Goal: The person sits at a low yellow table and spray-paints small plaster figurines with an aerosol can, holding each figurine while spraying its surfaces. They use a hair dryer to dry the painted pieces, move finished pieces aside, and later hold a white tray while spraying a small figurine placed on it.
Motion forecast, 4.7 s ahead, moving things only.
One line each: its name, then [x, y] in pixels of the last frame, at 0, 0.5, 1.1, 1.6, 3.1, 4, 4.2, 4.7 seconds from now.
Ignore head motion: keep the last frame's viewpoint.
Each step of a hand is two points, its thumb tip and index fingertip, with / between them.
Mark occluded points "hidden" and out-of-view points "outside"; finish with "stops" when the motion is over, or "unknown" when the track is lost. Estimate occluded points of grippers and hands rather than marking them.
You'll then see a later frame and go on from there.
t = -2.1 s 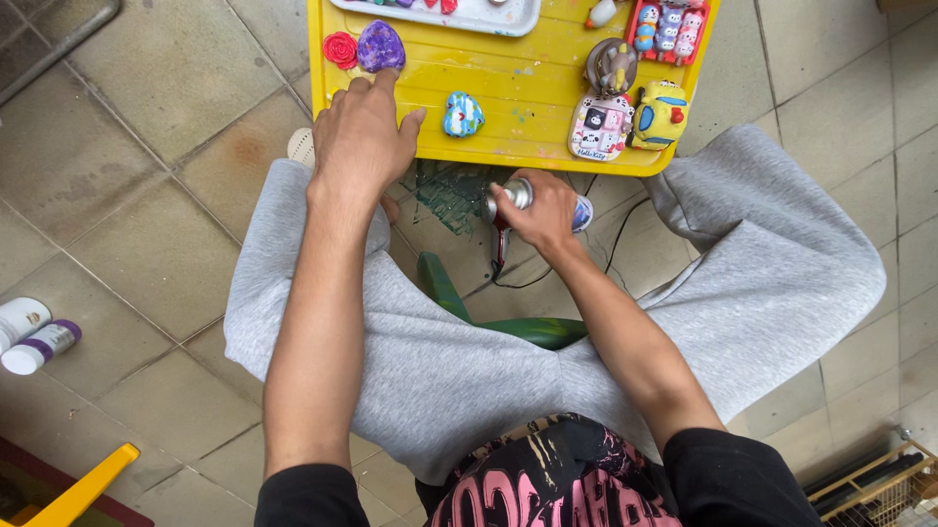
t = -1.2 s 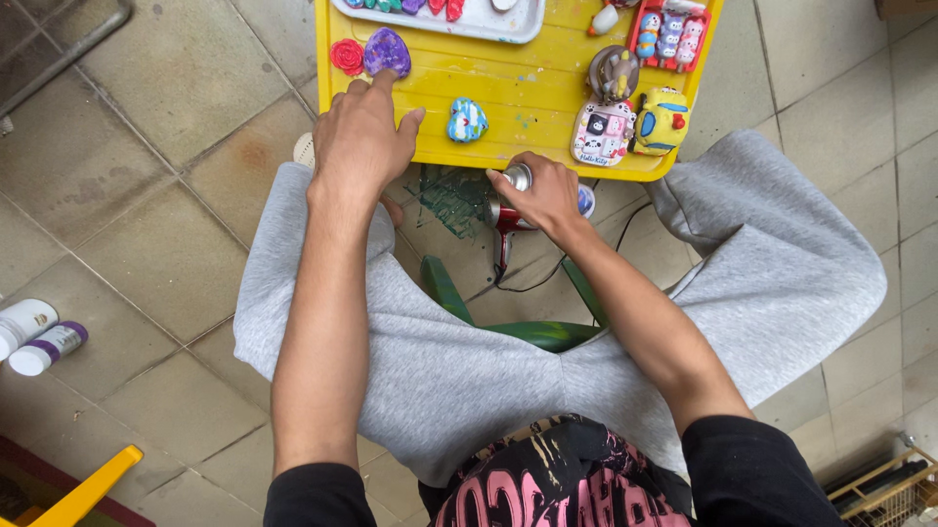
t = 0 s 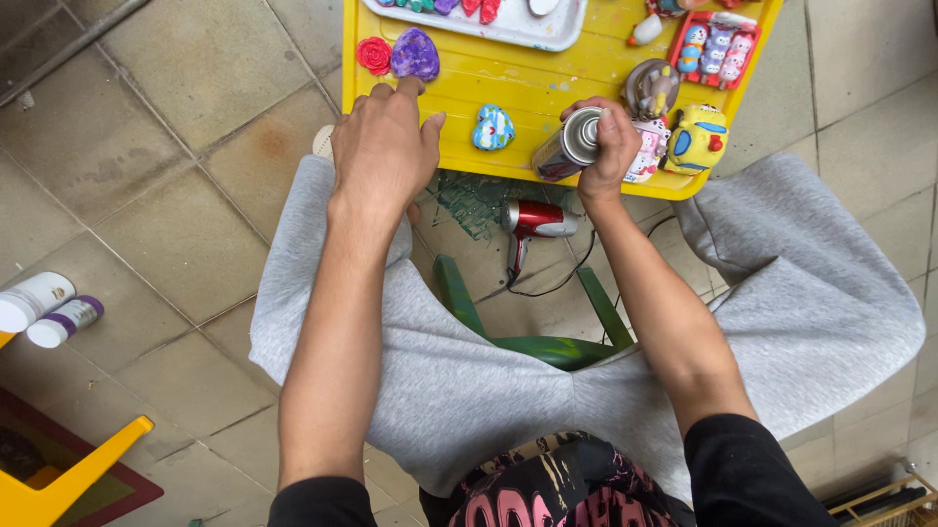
aerosol spray can: [567, 146] [554, 133] [533, 119] [484, 99] [591, 239] [612, 203] [601, 214] [551, 188]
blue and white patterned heart figurine: [492, 127] [492, 127] [492, 127] [430, 106] [441, 108] stops
blue and red heart figurine: hidden hidden hidden hidden outside [525, 111] [503, 99] [501, 102]
left hand: [436, 123]/[412, 87] [429, 132]/[400, 100] [426, 117]/[398, 86] [378, 86]/[351, 60] [612, 38]/outside [550, 118]/[509, 79] [525, 105]/[480, 64] [403, 83]/[377, 50]
right hand: [606, 116]/[581, 105] [601, 103]/[574, 89] [571, 91]/[549, 78] [512, 66]/[493, 57] [635, 191]/[601, 196] [665, 158]/[628, 163] [644, 167]/[612, 175] [545, 160]/[549, 164]

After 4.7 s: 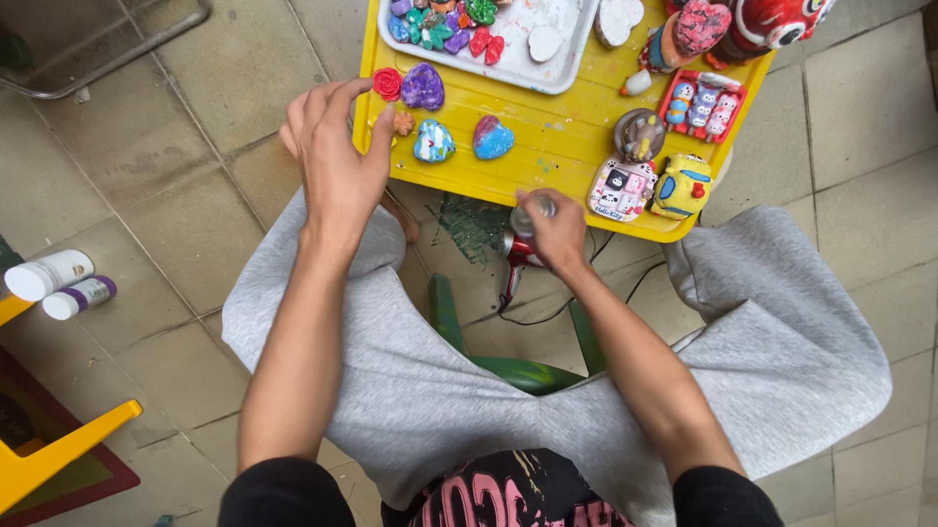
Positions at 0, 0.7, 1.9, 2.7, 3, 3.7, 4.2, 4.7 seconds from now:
aerosol spray can: [533, 220] [535, 226] [529, 188] [537, 161] [545, 181] [535, 178] [541, 186] [550, 220]
left hand: [390, 113]/[371, 84] [395, 72]/[379, 44] [423, 106]/[412, 61] [441, 128]/[430, 76] [442, 130]/[430, 79] [444, 146]/[429, 88] stops
right hand: [528, 194]/[534, 198] [526, 205]/[538, 206] [509, 166]/[528, 171] [500, 155]/[527, 164] [496, 158]/[523, 163] [488, 161]/[517, 162] [512, 172]/[532, 178] [526, 199]/[544, 202]

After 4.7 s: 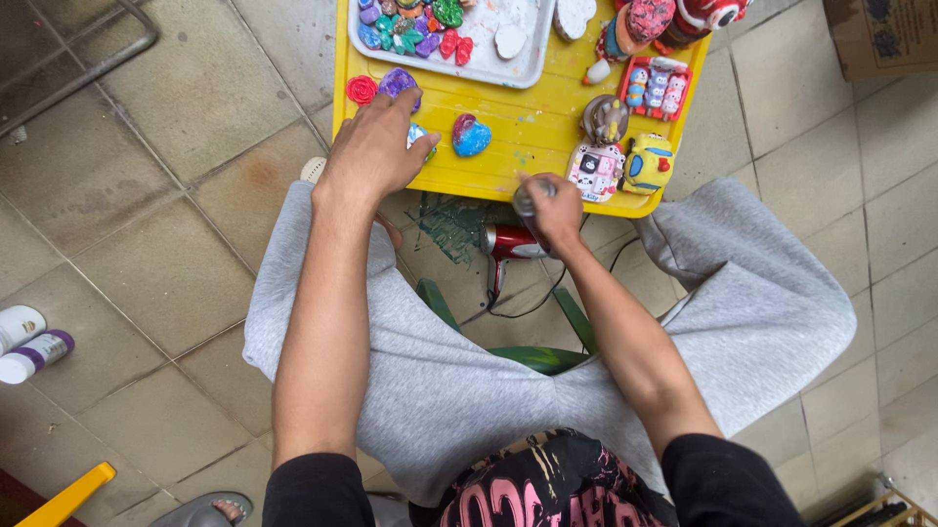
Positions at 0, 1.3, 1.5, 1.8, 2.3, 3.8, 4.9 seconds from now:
aerosol spray can: [533, 203] [530, 115] [530, 120] [527, 151] [530, 187] [451, 150] [483, 136]
left hand: [430, 139]/[408, 88] [416, 126]/[389, 73] [418, 125]/[392, 75] [422, 125]/[395, 72] [419, 126]/[393, 70] [261, 146]/[232, 98] [311, 109]/[288, 75]
right hand: [510, 186]/[524, 188] [462, 121]/[497, 126] [465, 125]/[499, 130] [499, 135]/[519, 141] [510, 167]/[523, 172] [413, 128]/[440, 135] [438, 107]/[464, 118]

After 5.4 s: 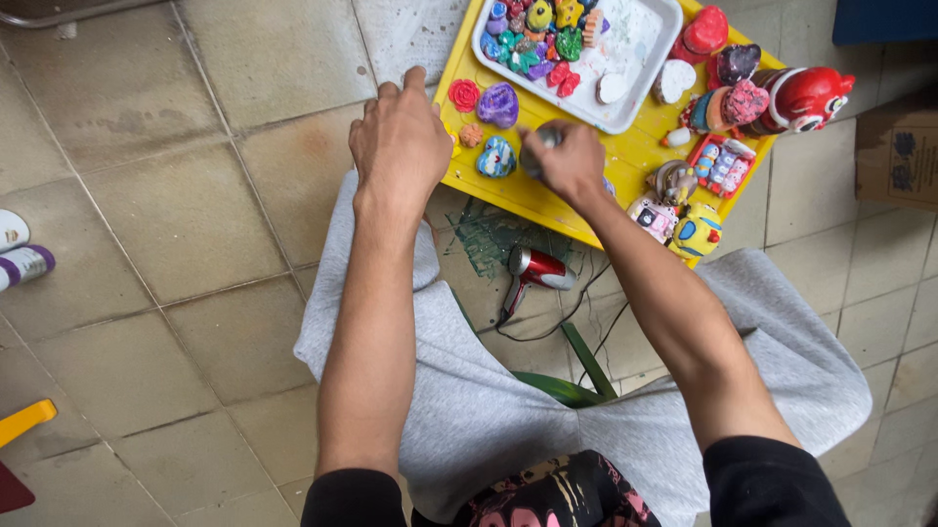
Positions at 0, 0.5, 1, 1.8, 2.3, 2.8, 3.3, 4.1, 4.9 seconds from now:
aerosol spray can: [554, 157] [550, 136] [547, 148] [545, 167] [543, 183] [535, 175] [556, 178] [573, 162] [574, 143]
left hand: [433, 114]/[417, 82] [432, 107]/[414, 79] [435, 108]/[415, 76] [443, 108]/[422, 75] [450, 108]/[425, 74] [452, 109]/[426, 75] [452, 108]/[428, 72] [458, 110]/[430, 71] [462, 112]/[433, 76]
right hand: [522, 127]/[538, 142] [484, 113]/[513, 110] [483, 131]/[507, 129] [476, 173]/[505, 163] [477, 186]/[505, 173] [466, 172]/[496, 164] [491, 173]/[518, 167] [513, 146]/[540, 148] [503, 130]/[534, 127]

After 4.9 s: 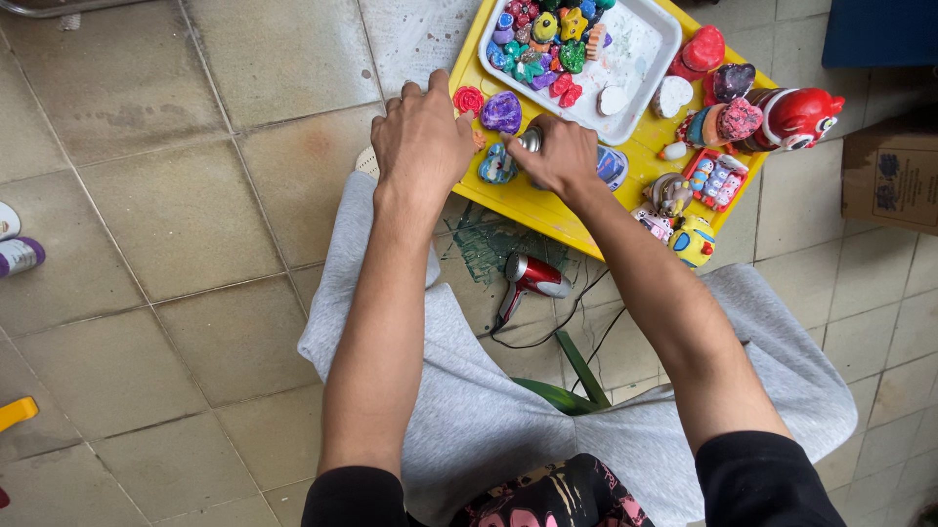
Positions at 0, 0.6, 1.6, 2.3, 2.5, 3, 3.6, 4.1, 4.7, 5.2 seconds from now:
aerosol spray can: [572, 155] [601, 165] [579, 246] [555, 257] [562, 257] [569, 255] [564, 225] [578, 250] [647, 212] [641, 203]
left hand: [466, 122]/[438, 86] [473, 123]/[443, 85] [485, 136]/[461, 109] [521, 180]/[495, 162] [516, 177]/[489, 162] [515, 171]/[485, 157] [511, 164]/[481, 152] [512, 183]/[482, 165] [523, 238]/[496, 218] [518, 223]/[491, 215]
right hand: [504, 140]/[532, 139] [544, 151]/[565, 151] [570, 192]/[567, 205] [564, 221]/[560, 227] [572, 218]/[563, 224] [574, 219]/[568, 225] [550, 206]/[557, 213] [578, 215]/[577, 223] [616, 201]/[671, 186] [521, 299]/[525, 307]

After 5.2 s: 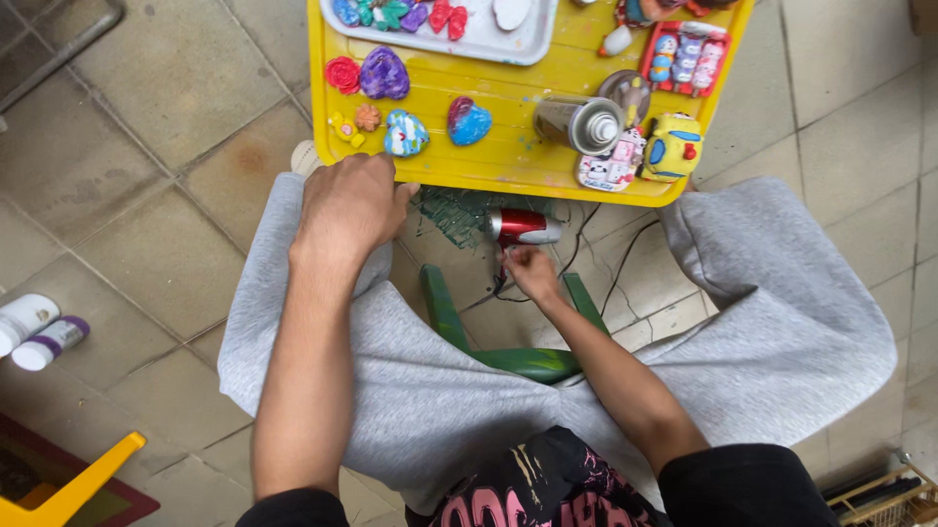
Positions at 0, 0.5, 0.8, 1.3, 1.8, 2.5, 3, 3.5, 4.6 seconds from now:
red and silver hair dryer: [522, 227] [514, 217] [499, 221] [522, 174] [539, 173] [575, 168] [502, 165] [479, 161] [501, 110]
left hand: [412, 189]/[384, 187] [337, 137]/[319, 139] [329, 132]/[313, 136] [329, 139]/[320, 112] [400, 126]/[394, 99] [403, 162]/[400, 129] [387, 120]/[375, 98] [411, 106]/[389, 79] [337, 75]/[324, 38]
right hand: [497, 251]/[507, 257] [471, 216]/[497, 212] [479, 252]/[491, 252] [499, 225]/[509, 245] [525, 210]/[529, 204] [571, 221]/[574, 191] [535, 200]/[524, 169] [527, 188]/[514, 156] [499, 169]/[505, 159]

